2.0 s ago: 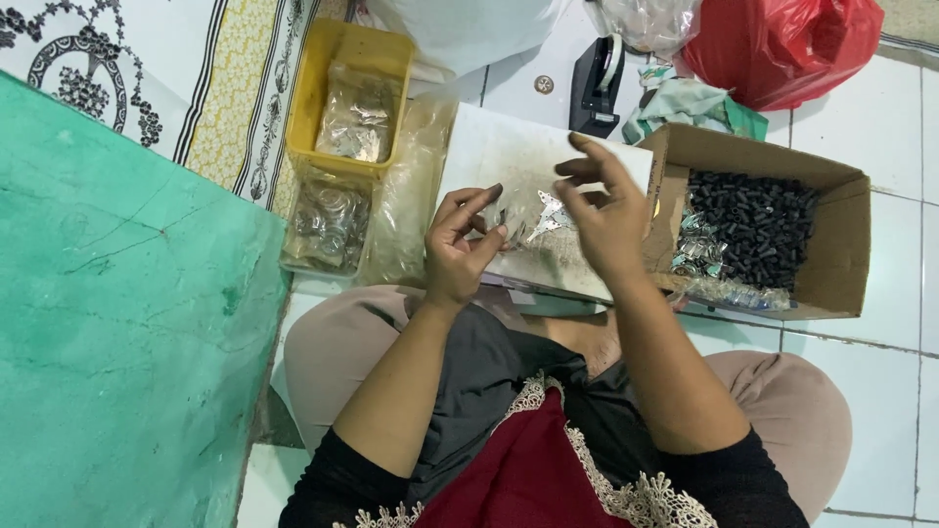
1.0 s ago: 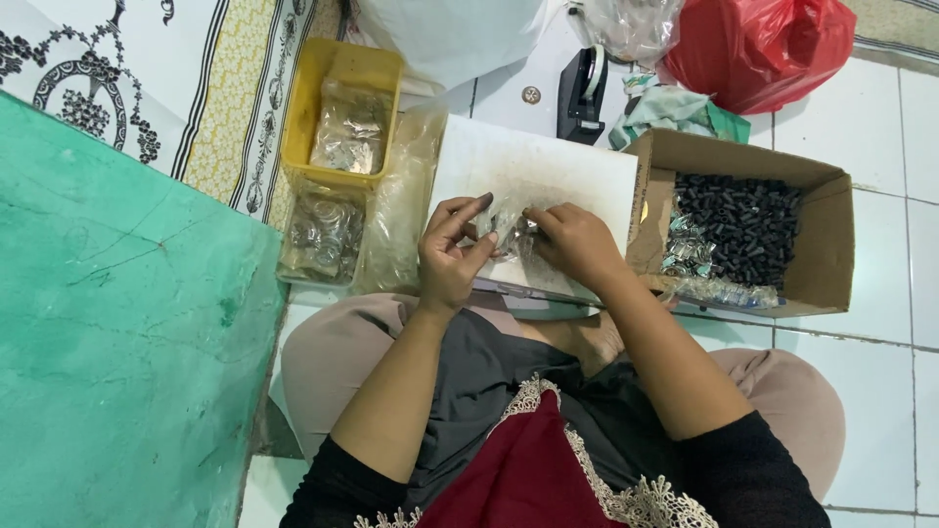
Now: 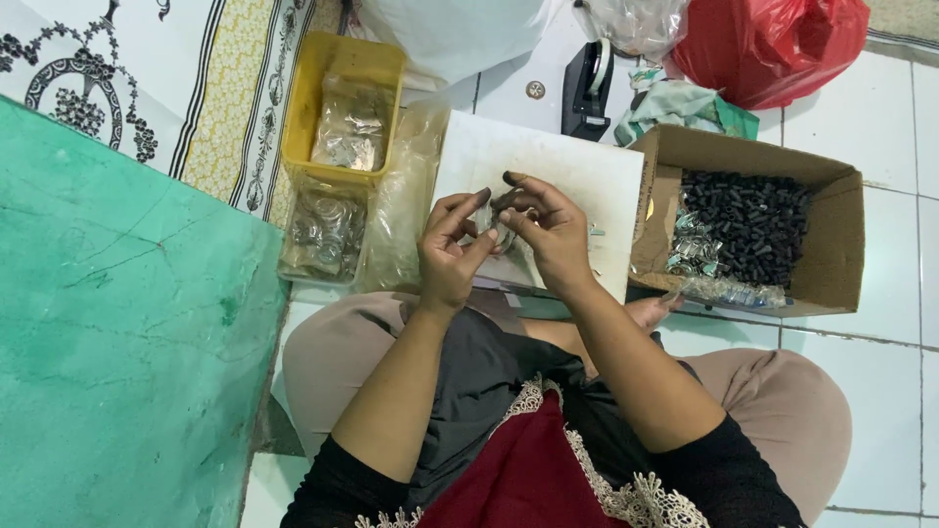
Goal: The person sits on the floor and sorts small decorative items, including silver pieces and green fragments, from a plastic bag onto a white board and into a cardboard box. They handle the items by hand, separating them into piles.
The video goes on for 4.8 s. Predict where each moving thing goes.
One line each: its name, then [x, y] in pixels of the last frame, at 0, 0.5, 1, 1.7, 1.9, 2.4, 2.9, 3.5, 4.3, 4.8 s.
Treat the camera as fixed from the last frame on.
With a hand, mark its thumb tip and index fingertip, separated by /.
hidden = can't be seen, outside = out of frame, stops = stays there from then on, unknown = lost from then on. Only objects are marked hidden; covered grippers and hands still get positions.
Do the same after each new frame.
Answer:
silver mirror pieces: [551, 231] [551, 231] [551, 231] [549, 235] [548, 233] [554, 229] [501, 220] [494, 222] hidden hidden
right hand: [494, 216]/[507, 173] [496, 219]/[494, 190] [577, 209]/[574, 171] [571, 254]/[561, 222] [569, 257]/[562, 213] [569, 239]/[575, 191] [517, 228]/[513, 167] [508, 221]/[492, 155] [538, 290]/[538, 249] [557, 286]/[544, 278]

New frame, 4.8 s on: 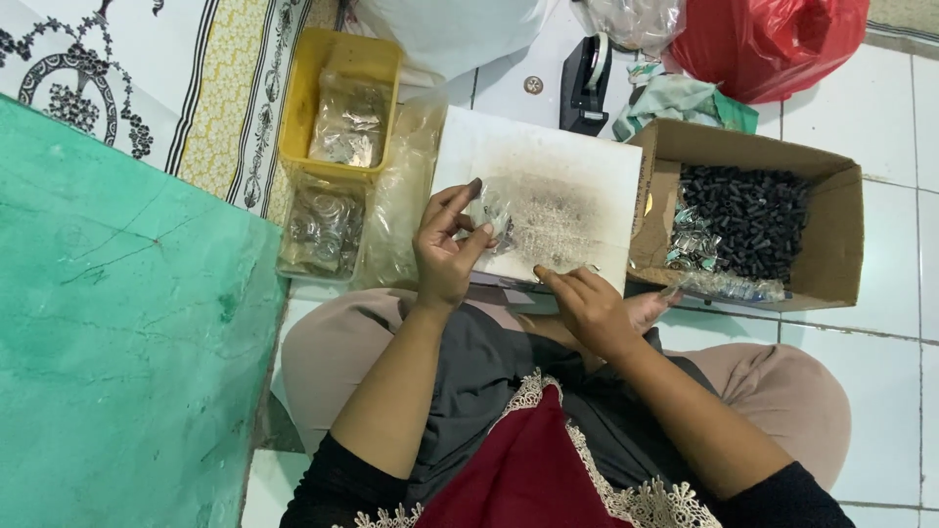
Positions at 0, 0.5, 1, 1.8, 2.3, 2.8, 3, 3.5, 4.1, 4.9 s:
small clear plastic bag: [491, 223] [491, 223] [490, 225] [498, 232] [581, 246] [613, 260] [614, 263] [603, 243] [590, 235] [559, 221]
single silver mirror piece: [526, 251] [517, 235] [506, 215] [495, 211] hidden hidden hidden hidden hidden hidden
left hand: [488, 226]/[470, 184] [489, 228]/[471, 185] [488, 228]/[472, 185] [486, 224]/[476, 197] [548, 221]/[554, 216] [597, 222]/[604, 198] [595, 216]/[608, 195] [545, 232]/[555, 175] [566, 268]/[548, 244] [539, 219]/[518, 206]
right hand: [554, 282]/[541, 275] [552, 282]/[537, 270] [525, 213]/[522, 166] [513, 211]/[522, 166] [629, 203]/[617, 177] [687, 209]/[680, 209] [687, 228]/[660, 213] [650, 241]/[664, 231] [659, 186]/[692, 136] [600, 148]/[625, 126]

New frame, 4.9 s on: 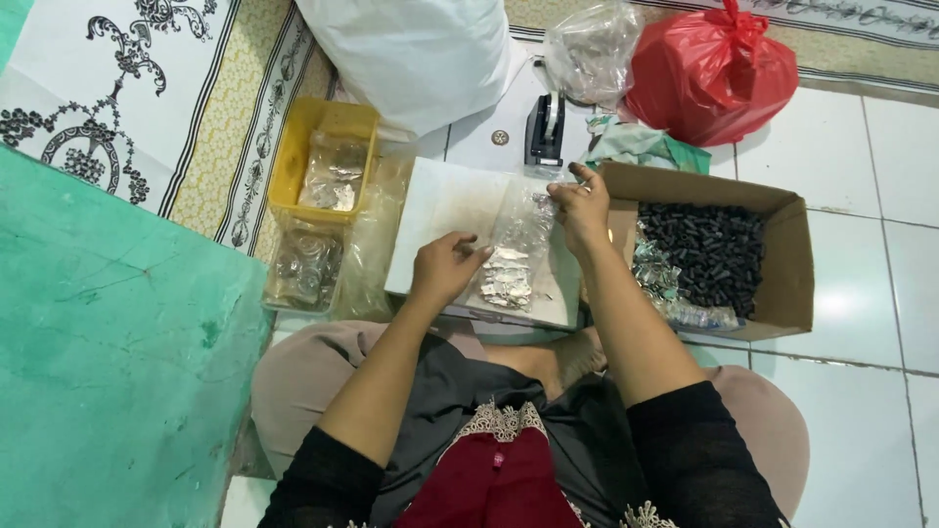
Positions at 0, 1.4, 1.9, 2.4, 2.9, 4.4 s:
left hand: [489, 250]/[474, 239] [493, 210]/[510, 202] [490, 228]/[498, 220] [491, 275]/[505, 238] [495, 274]/[502, 241] [496, 244]/[495, 237]
right hand: [549, 187]/[573, 167] [519, 224]/[541, 191] [529, 241]/[524, 233] [501, 292]/[510, 244] [498, 294]/[508, 248] [557, 146]/[576, 133]

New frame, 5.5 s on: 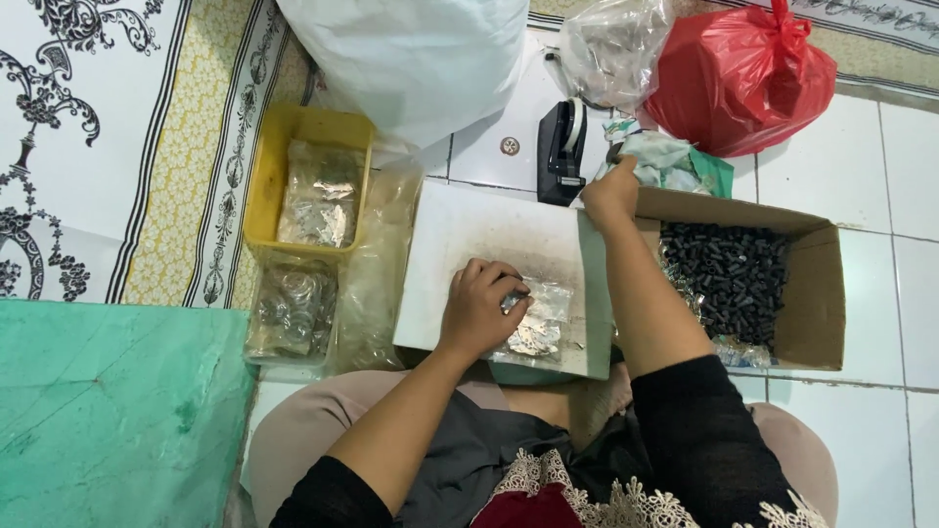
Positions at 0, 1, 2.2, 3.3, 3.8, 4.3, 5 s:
small clear plastic bag: [536, 320] [529, 321] [537, 308] [482, 260] [341, 178] [325, 193] [325, 193]
strip of clear tape: [582, 192] [539, 314] hidden hidden hidden hidden hidden
left hand: [525, 302]/[523, 294] [526, 303]/[525, 295] [517, 306]/[533, 297] [487, 270]/[463, 243] [298, 181]/[297, 193] [295, 181]/[261, 182] [509, 265]/[518, 254]
right hand: [591, 194]/[622, 167] [540, 318]/[576, 263] [540, 335]/[554, 319] [498, 282]/[514, 256] [366, 182]/[376, 176] [395, 166]/[395, 141] [750, 301]/[761, 286]

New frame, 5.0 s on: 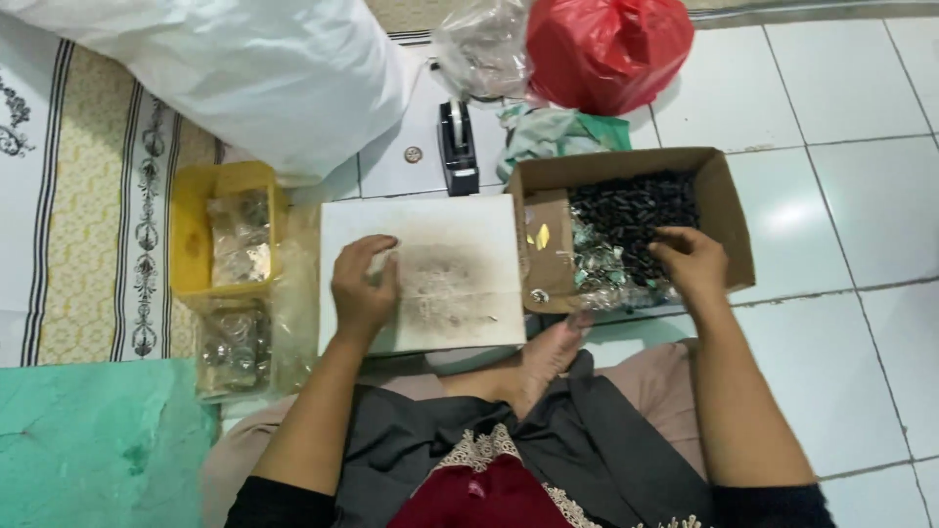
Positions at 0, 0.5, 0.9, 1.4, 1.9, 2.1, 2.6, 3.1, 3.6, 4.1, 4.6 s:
bunch of green and silver fragments: hidden [601, 272] [593, 262] [593, 264] [591, 261] [589, 261] [588, 256] [450, 278] [425, 278] [432, 286] [432, 286]
left hand: [394, 255]/[395, 243] [590, 279]/[596, 267] [589, 276]/[584, 265] [596, 278]/[594, 265] [599, 270]/[589, 253] [599, 267]/[589, 252] [597, 262]/[582, 241] [453, 292]/[436, 275] [415, 290]/[407, 272] [424, 284]/[420, 267] [583, 271]/[593, 257]
right hand: [650, 247]/[659, 231] [620, 275]/[609, 256] [612, 272]/[600, 255] [608, 265]/[605, 264] [605, 263]/[605, 256] [603, 261]/[602, 256] [598, 268]/[595, 250] [455, 286]/[455, 270] [440, 281]/[429, 265] [533, 251]/[522, 229] [633, 254]/[622, 243]

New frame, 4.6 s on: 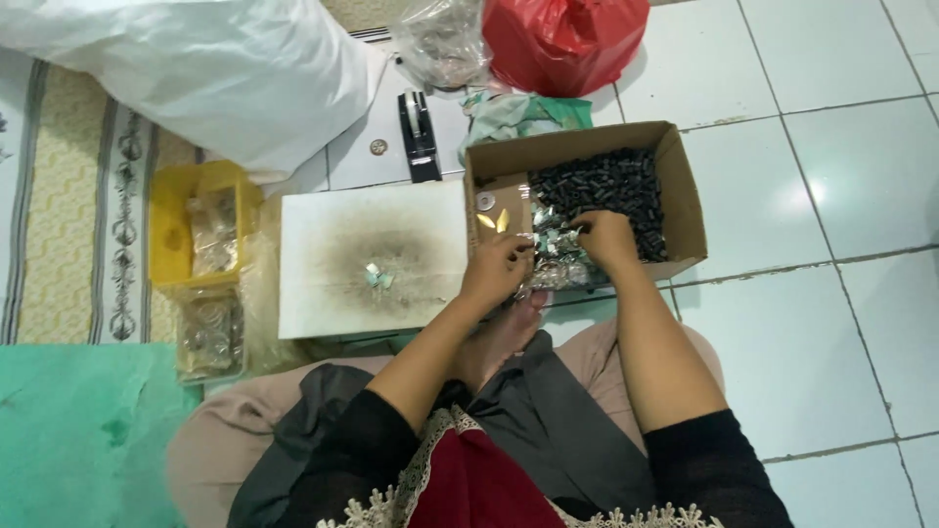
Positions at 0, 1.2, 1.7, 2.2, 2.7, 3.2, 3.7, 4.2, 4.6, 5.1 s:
bunch of green and silver fragments: hidden [570, 234] [567, 233] [566, 234] [462, 258] [361, 285] [374, 277] stops
left hand: [523, 258]/[533, 243] [562, 243]/[560, 225] [567, 234]/[559, 222] [564, 231]/[556, 223] [456, 263]/[451, 252] [350, 295]/[344, 285] [340, 283]/[331, 267] [517, 262]/[525, 252] [525, 281]/[520, 264] [524, 281]/[522, 281]
right hand: [583, 237]/[572, 227] [583, 230]/[581, 224] [571, 231]/[572, 224] [570, 233]/[570, 222] [466, 262]/[468, 245] [364, 286]/[361, 275] [427, 252]/[418, 238] [555, 256]/[553, 248] [554, 253]/[554, 249] [536, 234]/[537, 226]

